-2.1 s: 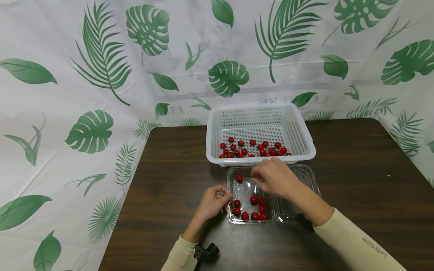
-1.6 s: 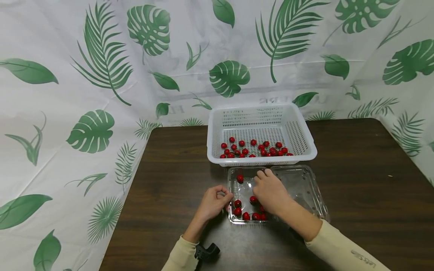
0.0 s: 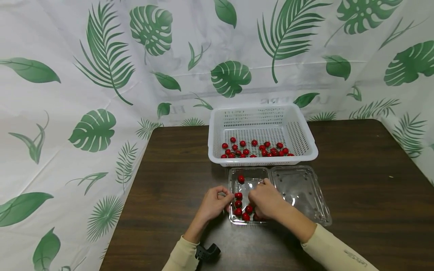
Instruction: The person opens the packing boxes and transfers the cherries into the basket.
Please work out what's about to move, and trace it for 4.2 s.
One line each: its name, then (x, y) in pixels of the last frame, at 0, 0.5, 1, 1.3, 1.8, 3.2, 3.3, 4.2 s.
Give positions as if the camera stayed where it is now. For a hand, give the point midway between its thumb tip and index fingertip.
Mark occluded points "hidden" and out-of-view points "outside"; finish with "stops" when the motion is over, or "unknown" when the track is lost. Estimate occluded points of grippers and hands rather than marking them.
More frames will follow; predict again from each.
bunch of three red cherries: (252, 211) (252, 209) (258, 193) (261, 168) (272, 143) (273, 152) stops
right hand: (261, 207) (256, 205) (257, 188) (266, 163) (279, 139) (279, 149) (280, 149) (256, 215)

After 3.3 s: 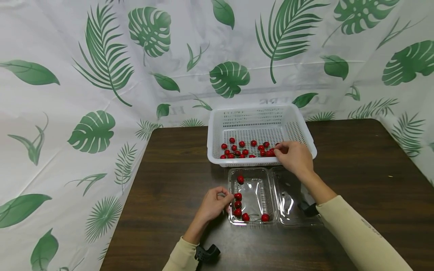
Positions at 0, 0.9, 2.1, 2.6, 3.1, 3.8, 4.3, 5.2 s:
red cherry: (245, 217) (245, 217) (249, 205) (249, 178) (265, 146) stops
right hand: (278, 149) (255, 215) (255, 206) (256, 179) (273, 148) (273, 150) (244, 189) (242, 207)

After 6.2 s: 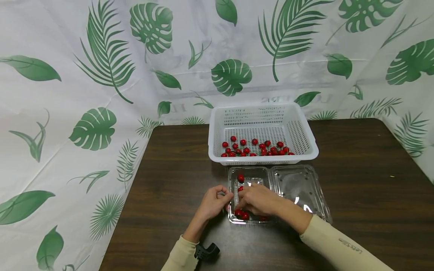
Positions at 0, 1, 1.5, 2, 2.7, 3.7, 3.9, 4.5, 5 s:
pair of red cherries: (241, 215) (245, 215) (243, 211) (244, 205) (247, 163) (270, 153) stops
right hand: (241, 210) (245, 210) (247, 204) (250, 202) (255, 163) (272, 144) (258, 156) (245, 188) (252, 187)

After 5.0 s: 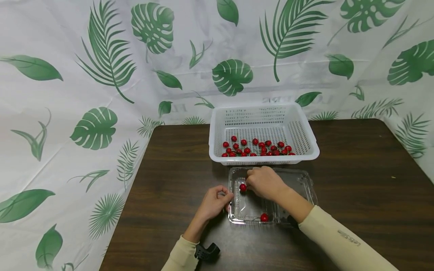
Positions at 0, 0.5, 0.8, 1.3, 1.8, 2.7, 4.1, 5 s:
pair of red cherries: (243, 187) (249, 182) (249, 184) (249, 185) (251, 187) (251, 190) (263, 151) (266, 149)
right hand: (252, 187) (260, 183) (260, 186) (258, 185) (259, 185) (259, 186) (270, 153) (275, 147)

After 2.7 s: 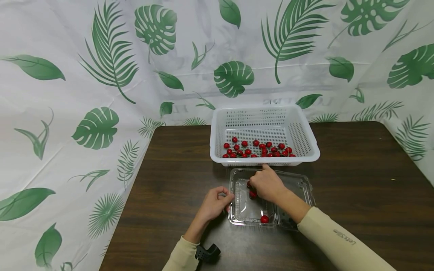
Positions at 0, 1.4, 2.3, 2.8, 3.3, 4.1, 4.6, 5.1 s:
pair of red cherries: (252, 190) (264, 152) (267, 150) stops
right hand: (260, 187) (270, 154) (276, 148) (256, 193) (258, 220) (259, 209) (260, 214) (255, 205)

